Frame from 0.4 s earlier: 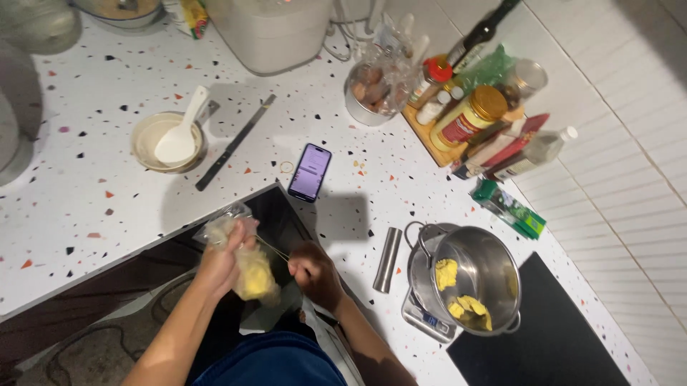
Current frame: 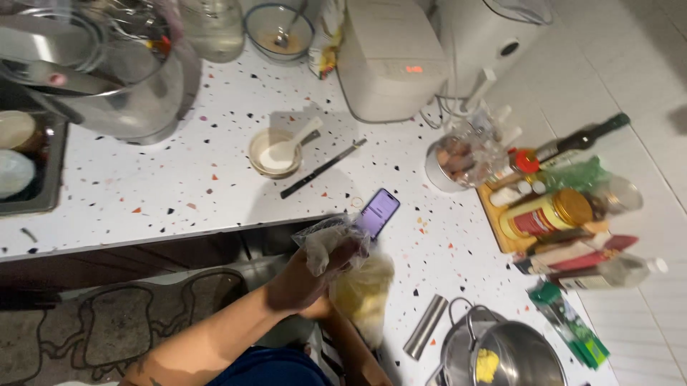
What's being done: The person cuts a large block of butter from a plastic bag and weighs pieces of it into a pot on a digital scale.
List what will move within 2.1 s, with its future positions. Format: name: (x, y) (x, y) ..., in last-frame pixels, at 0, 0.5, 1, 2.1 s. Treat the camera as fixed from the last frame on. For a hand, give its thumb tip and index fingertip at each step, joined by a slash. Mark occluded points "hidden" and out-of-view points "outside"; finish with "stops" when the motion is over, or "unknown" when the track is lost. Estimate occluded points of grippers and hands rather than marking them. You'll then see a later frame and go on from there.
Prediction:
plastic bag of butter: (352, 273) (257, 221) (218, 182) (190, 166)
left hand: (354, 247)/(360, 254) (265, 221)/(254, 197) (207, 192)/(203, 185) (207, 189)/(215, 190)
right hand: (310, 311)/(312, 300) (283, 253)/(281, 237) (244, 168)/(248, 176) (187, 157)/(199, 143)

